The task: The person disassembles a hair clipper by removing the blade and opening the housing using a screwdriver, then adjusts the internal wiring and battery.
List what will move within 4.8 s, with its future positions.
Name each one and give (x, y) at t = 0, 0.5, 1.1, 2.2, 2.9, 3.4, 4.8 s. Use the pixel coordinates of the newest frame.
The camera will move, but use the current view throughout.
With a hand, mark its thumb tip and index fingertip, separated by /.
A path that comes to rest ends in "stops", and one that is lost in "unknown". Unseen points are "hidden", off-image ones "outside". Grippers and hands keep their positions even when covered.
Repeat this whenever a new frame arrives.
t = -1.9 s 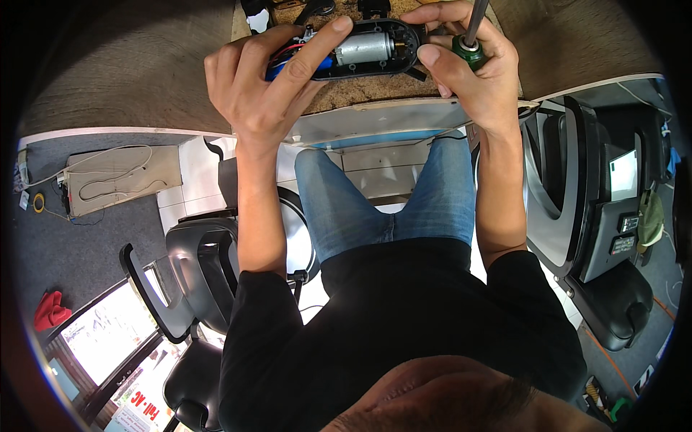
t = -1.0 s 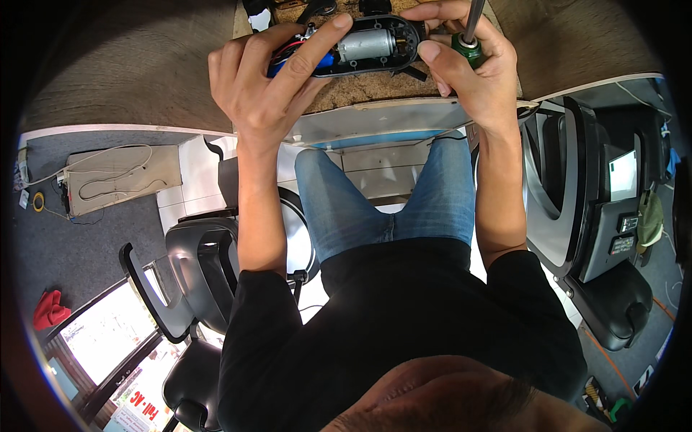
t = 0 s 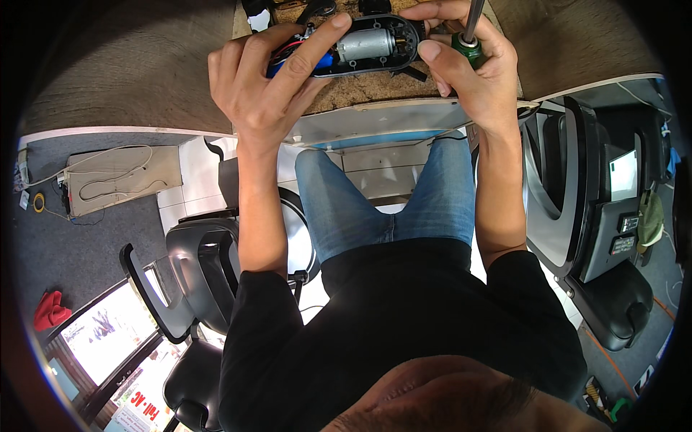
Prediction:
black hair clipper with open housing: (341, 49) (340, 49) (340, 48) (347, 35) (337, 56) (341, 56) (323, 41)
green-handled screwdriver: (467, 43) (467, 43) (467, 43) (455, 23) (453, 36) (454, 35) (465, 16)
left hand: (336, 77)/(337, 28) (339, 78)/(338, 27) (344, 77)/(347, 28) (329, 36)/(346, 54) (309, 59)/(346, 62) (318, 61)/(348, 56) (309, 40)/(333, 49)
right hand: (416, 47)/(411, 18) (417, 48)/(413, 18) (419, 48)/(412, 18) (408, 26)/(401, 9) (406, 40)/(411, 28) (409, 40)/(411, 29) (434, 4)/outside

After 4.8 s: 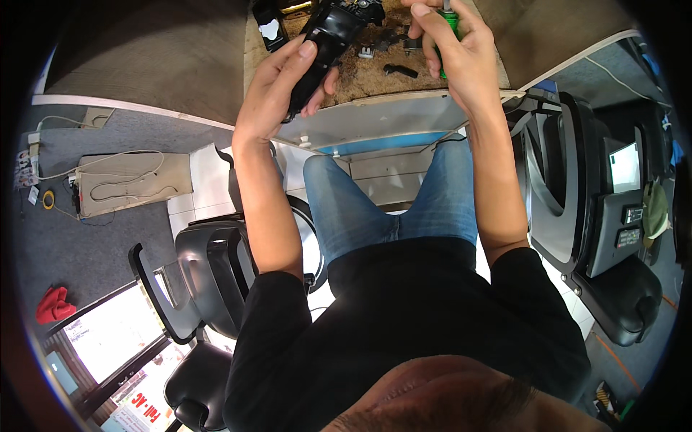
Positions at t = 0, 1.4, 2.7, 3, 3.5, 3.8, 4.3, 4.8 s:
black hair clipper with open housing: (324, 45) (339, 43) (304, 48) (326, 35) (368, 39) (370, 36) (362, 35) (364, 34)
green-handled screwdriver: (448, 16) (431, 20) (372, 46) (373, 46) (393, 54) stops
left hand: (312, 44)/(334, 53) (335, 74)/(332, 51) (281, 34)/(314, 27) (329, 21)/(326, 2) (388, 61)/(349, 8) (386, 59)/(350, 21) (374, 56)/(340, 26) (378, 55)/(347, 23)
right hand: (418, 8)/(411, 5) (401, 28)/(391, 12) (390, 56)/(376, 38) (391, 37)/(379, 15) (403, 15)/outside (405, 17)/outside (392, 33)/outside (394, 36)/(399, 7)

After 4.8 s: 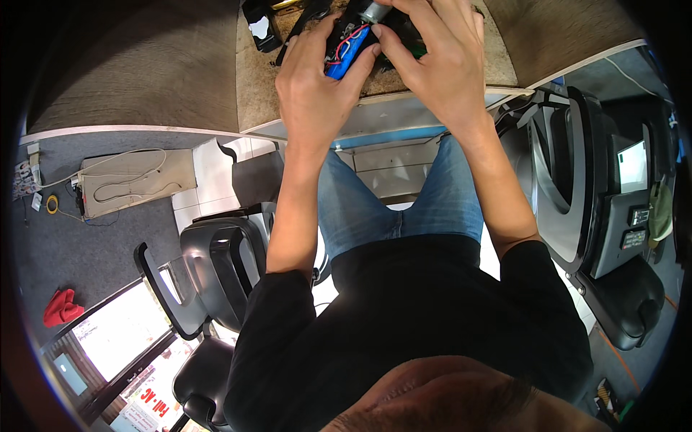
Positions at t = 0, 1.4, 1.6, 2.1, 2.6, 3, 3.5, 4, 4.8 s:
right hand: (392, 31)/outside (386, 32)/outside (389, 31)/outside (390, 33)/outside (395, 30)/outside (410, 27)/(421, 11) (403, 18)/outside (405, 16)/outside (389, 35)/(389, 17)

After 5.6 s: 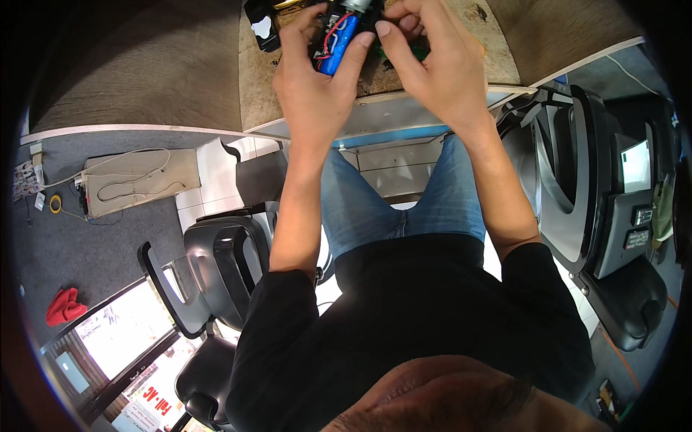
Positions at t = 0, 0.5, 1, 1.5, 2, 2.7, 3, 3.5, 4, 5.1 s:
black hair clipper with open housing: (347, 22) (380, 19) (397, 32) (398, 31) (396, 31) (408, 32) (401, 30) (385, 31) (392, 33) (384, 33)
left hand: (370, 38)/(328, 11) (377, 43)/outside (404, 72)/(358, 35) (399, 74)/(361, 37) (399, 75)/(361, 35) (384, 57)/(374, 35) (382, 54)/(378, 40) (370, 60)/(365, 51) (370, 60)/(363, 49) (367, 58)/(359, 47)
right hand: (392, 26)/(400, 20) (399, 15)/(407, 12) (418, 14)/outside (423, 16)/outside (417, 17)/(411, 1) (429, 7)/(427, 18) (417, 7)/(425, 22) (405, 13)/(425, 27) (407, 11)/(428, 25) (395, 14)/(423, 26)

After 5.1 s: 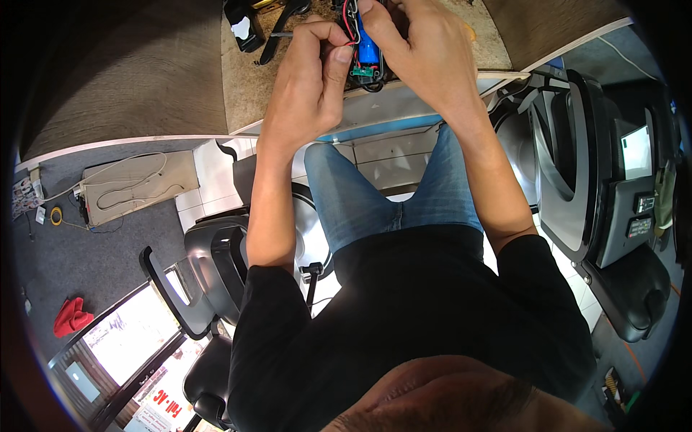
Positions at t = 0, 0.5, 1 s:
black hair clipper with open housing: (363, 25) (384, 25) (386, 27)
left hand: (348, 51)/(339, 41) (365, 59)/(341, 37) (372, 67)/(357, 49)
right hand: (372, 4)/(404, 15) outside/(406, 4) outside

